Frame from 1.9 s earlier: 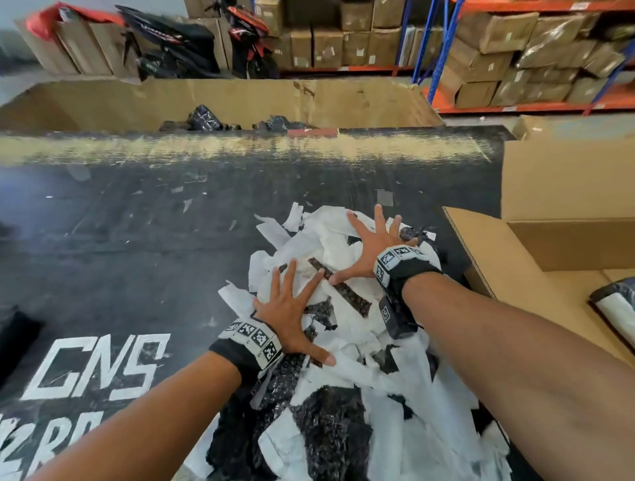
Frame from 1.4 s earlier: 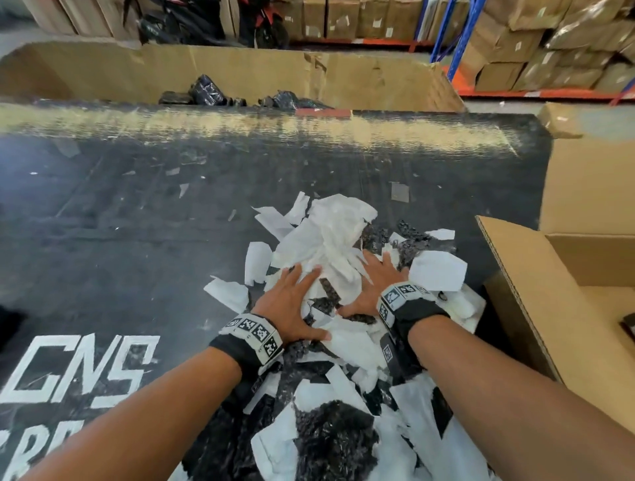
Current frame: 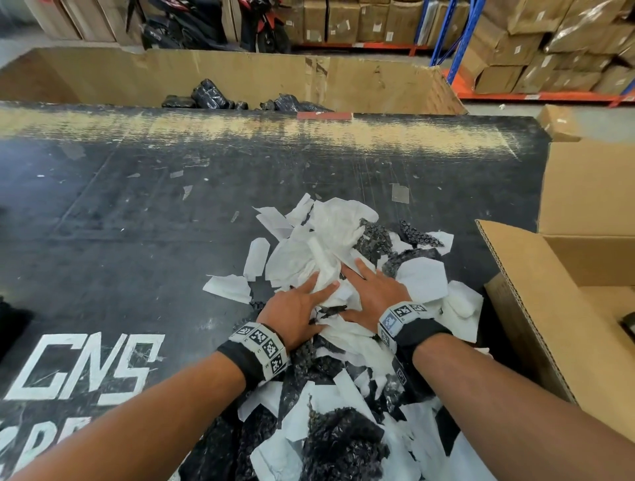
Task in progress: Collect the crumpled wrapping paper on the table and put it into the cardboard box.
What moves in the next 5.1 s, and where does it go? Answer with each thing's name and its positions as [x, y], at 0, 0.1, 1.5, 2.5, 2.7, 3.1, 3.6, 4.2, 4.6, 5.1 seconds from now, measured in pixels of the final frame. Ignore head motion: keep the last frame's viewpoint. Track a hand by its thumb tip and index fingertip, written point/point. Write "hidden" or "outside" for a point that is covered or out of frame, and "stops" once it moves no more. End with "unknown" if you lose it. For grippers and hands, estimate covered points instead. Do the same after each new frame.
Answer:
bunch of crumpled white and black wrapping paper: [327, 266] [329, 267] [310, 73] outside outside outside outside outside outside outside
left hand: [326, 324]/[337, 278] [326, 323]/[337, 280] [305, 143]/[344, 46] outside outside outside outside outside/[588, 285] outside/[591, 288] outside/[606, 288]
right hand: [340, 314]/[341, 262] [342, 311]/[341, 264] [367, 111]/[357, 16] outside outside outside outside outside outside outside

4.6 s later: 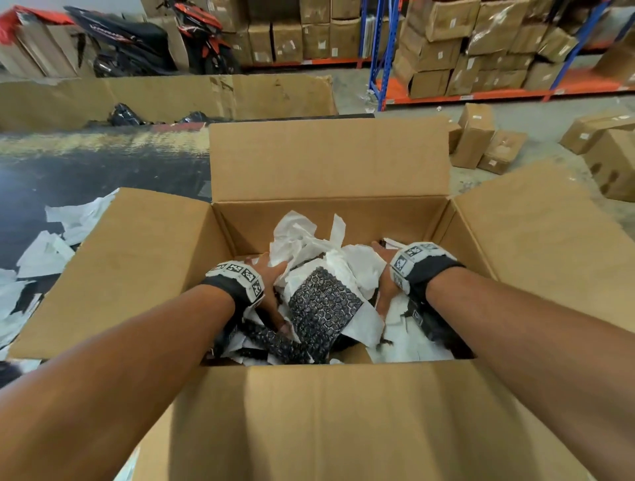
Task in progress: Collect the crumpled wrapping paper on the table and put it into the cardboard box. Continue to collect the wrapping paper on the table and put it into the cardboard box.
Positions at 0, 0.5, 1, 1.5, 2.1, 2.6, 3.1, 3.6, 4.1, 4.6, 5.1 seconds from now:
bunch of crumpled white and black wrapping paper: [325, 293] [335, 284] stops
bunch of crumpled white and black wrapping paper: hidden hidden hidden [143, 360] [143, 360] [125, 349] [121, 348] [115, 336] [104, 338] [113, 325] [109, 319]
left hand: [291, 335]/[296, 255] [290, 302]/[295, 252] [317, 282]/[324, 194] outside outside/[9, 429] outside outside/[15, 345] outside outside outside outside
right hand: [353, 298]/[367, 245] [396, 283]/[389, 266] [343, 273]/[347, 198] outside outside/[109, 443] [12, 432]/[92, 347] outside/[46, 331] outside/[47, 320] outside/[15, 313] outside/[14, 298] outside/[9, 301]

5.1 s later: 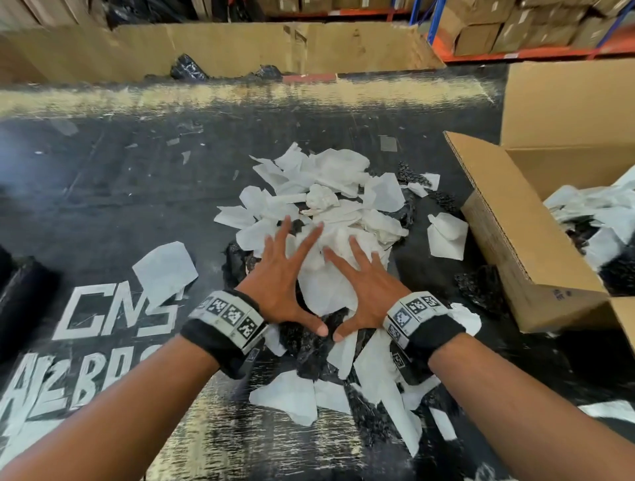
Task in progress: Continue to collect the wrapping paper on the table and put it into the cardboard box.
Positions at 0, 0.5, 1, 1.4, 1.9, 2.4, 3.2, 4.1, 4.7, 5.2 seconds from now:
bunch of crumpled white and black wrapping paper: [322, 273] [327, 271] [329, 271] [325, 248] [307, 176] [291, 155] [475, 193] hidden outside outside
left hand: [327, 336]/[319, 225] [330, 337]/[322, 247] [310, 302]/[324, 257] [317, 278]/[312, 230] [298, 213]/[288, 154] [303, 208]/[271, 128] [528, 277]/[523, 146] outside outside outside
right hand: [337, 345]/[327, 249] [335, 334]/[337, 238] [342, 301]/[332, 263] [333, 267]/[326, 231] [321, 200]/[310, 148] [325, 191]/[307, 117] [539, 242]/[564, 121] outside outside outside

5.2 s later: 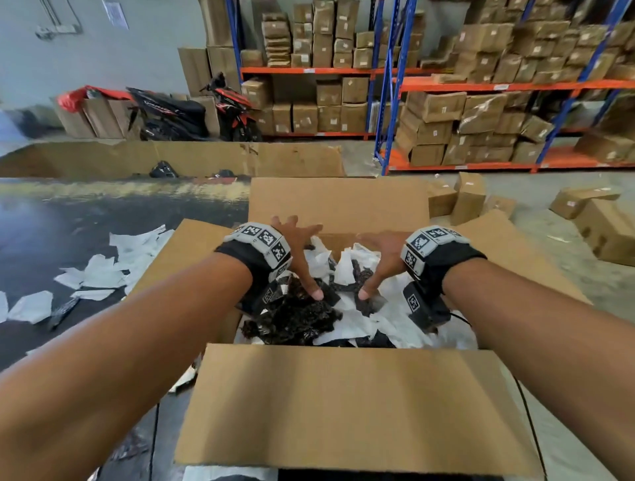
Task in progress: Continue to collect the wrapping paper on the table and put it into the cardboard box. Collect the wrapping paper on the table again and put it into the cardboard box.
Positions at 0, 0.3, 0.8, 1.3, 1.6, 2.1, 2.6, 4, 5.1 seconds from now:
bunch of crumpled white and black wrapping paper: [332, 298] [335, 303] [327, 315] [313, 293] stops
bunch of crumpled mostly white wrapping paper: [124, 258] [124, 258] [124, 258] [124, 258] [124, 258] [124, 258] [124, 258] [129, 295] [132, 284]
left hand: [317, 296]/[319, 226] [323, 319]/[338, 252] [299, 319]/[318, 274] [301, 313]/[312, 270] [331, 273]/[325, 232] [277, 345]/[268, 274] [50, 443]/[46, 377] [56, 446]/[86, 359] [38, 316]/[49, 289]
right hand: [362, 293]/[359, 236] [359, 310]/[344, 253] [368, 325]/[363, 279] [368, 302]/[376, 278] [382, 268]/[388, 242] [279, 336]/[285, 273] [1, 449]/[26, 379] [84, 434]/[115, 359] [45, 351]/[64, 328]

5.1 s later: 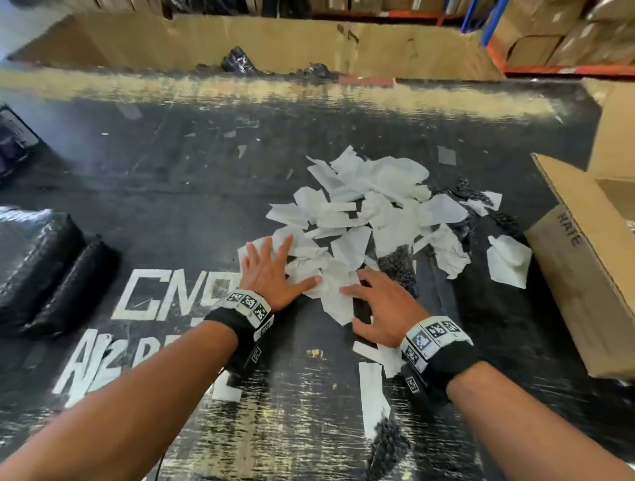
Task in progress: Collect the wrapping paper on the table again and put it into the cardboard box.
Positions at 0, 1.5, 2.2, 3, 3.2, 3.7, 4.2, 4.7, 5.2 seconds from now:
bunch of crumpled mostly white wrapping paper: [357, 228] [384, 216] [361, 228] [355, 238] [362, 212] [352, 301] [335, 301] [353, 309] [355, 302]
left hand: [319, 276]/[289, 235] [386, 191]/[372, 168] [366, 210]/[358, 171] [341, 221]/[357, 212] [350, 197]/[365, 169] [353, 326]/[351, 274] [338, 289]/[319, 242] [351, 388]/[355, 281] [362, 357]/[347, 267]
right hand: [350, 320]/[343, 289] [427, 193]/[442, 186] [407, 180]/[418, 176] [373, 228]/[363, 205] [375, 203]/[375, 173] [369, 326]/[370, 280] [368, 374]/[358, 305] [403, 391]/[370, 280] [374, 363]/[359, 267]

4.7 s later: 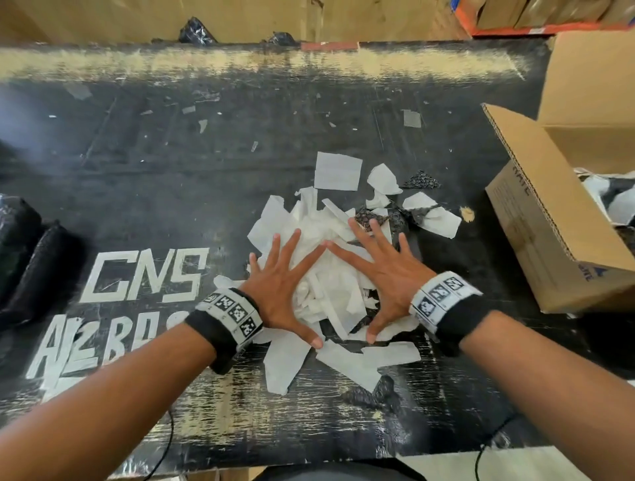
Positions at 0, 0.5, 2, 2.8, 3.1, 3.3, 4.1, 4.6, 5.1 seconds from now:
bunch of crumpled mostly white wrapping paper: [322, 273] [327, 267] [325, 209] [434, 277] outside outside outside outside outside
left hand: [322, 344]/[320, 244] [332, 316]/[313, 232] [303, 235]/[322, 191] [407, 335]/[446, 262] [628, 339]/outside outside outside outside outside/[619, 182]
right hand: [370, 342]/[334, 241] [344, 320]/[325, 231] [339, 234]/[330, 191] [452, 314]/[444, 253] outside outside outside outside outside

